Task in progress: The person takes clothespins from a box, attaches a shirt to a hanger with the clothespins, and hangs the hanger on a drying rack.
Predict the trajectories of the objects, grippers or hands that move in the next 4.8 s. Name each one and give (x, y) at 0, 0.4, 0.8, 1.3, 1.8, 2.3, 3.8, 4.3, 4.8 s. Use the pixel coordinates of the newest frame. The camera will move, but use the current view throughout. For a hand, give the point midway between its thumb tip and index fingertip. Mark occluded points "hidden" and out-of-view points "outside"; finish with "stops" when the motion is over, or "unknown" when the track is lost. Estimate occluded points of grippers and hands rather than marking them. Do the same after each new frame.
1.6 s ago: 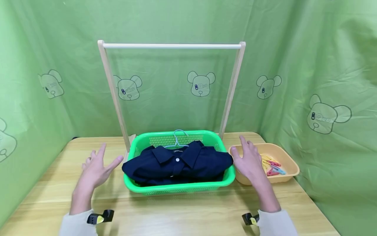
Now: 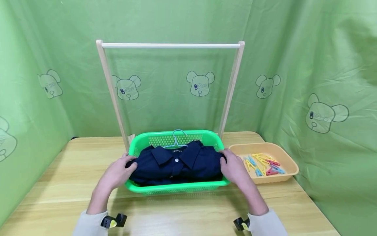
left hand: (147, 159) (147, 161) (146, 161) (146, 159) (145, 156) (144, 153) (145, 151) (145, 149) (147, 152)

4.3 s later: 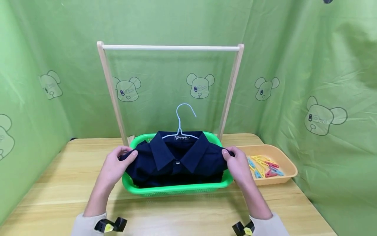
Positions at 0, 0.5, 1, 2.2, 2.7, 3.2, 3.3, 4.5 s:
left hand: (145, 150) (147, 153) (145, 153) (146, 152) (146, 152) (147, 160) (147, 160) (146, 157)
right hand: (231, 150) (233, 150) (232, 149) (233, 146) (234, 145) (233, 145) (233, 144) (243, 140)

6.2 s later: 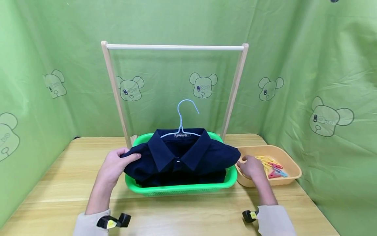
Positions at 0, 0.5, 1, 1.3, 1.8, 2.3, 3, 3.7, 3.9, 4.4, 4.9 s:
red clothespin: (241, 168) (240, 166) (241, 167) (240, 167) (244, 157) (245, 151) (246, 147) (243, 137) (240, 132) (228, 126) (216, 123)
right hand: (249, 160) (249, 166) (249, 167) (250, 168) (252, 160) (253, 149) (253, 144) (251, 133) (248, 127) (237, 123) (224, 119)

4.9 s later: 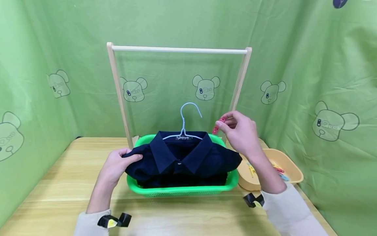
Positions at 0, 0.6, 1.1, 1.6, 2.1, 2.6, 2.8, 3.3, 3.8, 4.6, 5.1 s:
navy shirt on a light blue hanger: (181, 161) (180, 162) (180, 163) (179, 163) (175, 168) (173, 172) (172, 173) (169, 172) stops
red clothespin: (219, 126) (198, 125) (179, 130) (164, 133) (153, 138) (150, 142) (150, 143) (150, 143) (149, 143) (147, 141) (147, 141)
right hand: (227, 122) (207, 123) (186, 129) (173, 132) (163, 138) (160, 141) (159, 142) (160, 143) (160, 143) (154, 141) (154, 140)

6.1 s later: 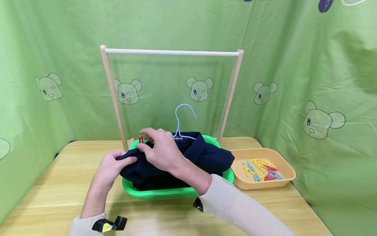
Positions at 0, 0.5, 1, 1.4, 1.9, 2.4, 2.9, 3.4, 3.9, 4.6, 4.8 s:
navy shirt on a light blue hanger: (165, 175) (167, 173) (172, 168) (173, 164) stops
right hand: (149, 140) (154, 135) (167, 132) (177, 130) (190, 125) (205, 123) (223, 123) (240, 127) (247, 137) (252, 152) (252, 157)

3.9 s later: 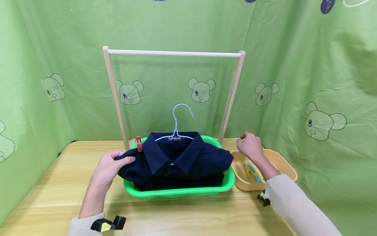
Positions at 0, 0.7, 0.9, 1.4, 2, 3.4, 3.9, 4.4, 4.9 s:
yellow clothespin: (248, 171) (248, 171) (248, 171) (248, 171) hidden (247, 160) (243, 156) (242, 149) (240, 144)
right hand: (248, 138) (253, 153) (253, 158) (254, 167) (258, 172) (258, 165) (256, 159) (251, 150) (250, 142)

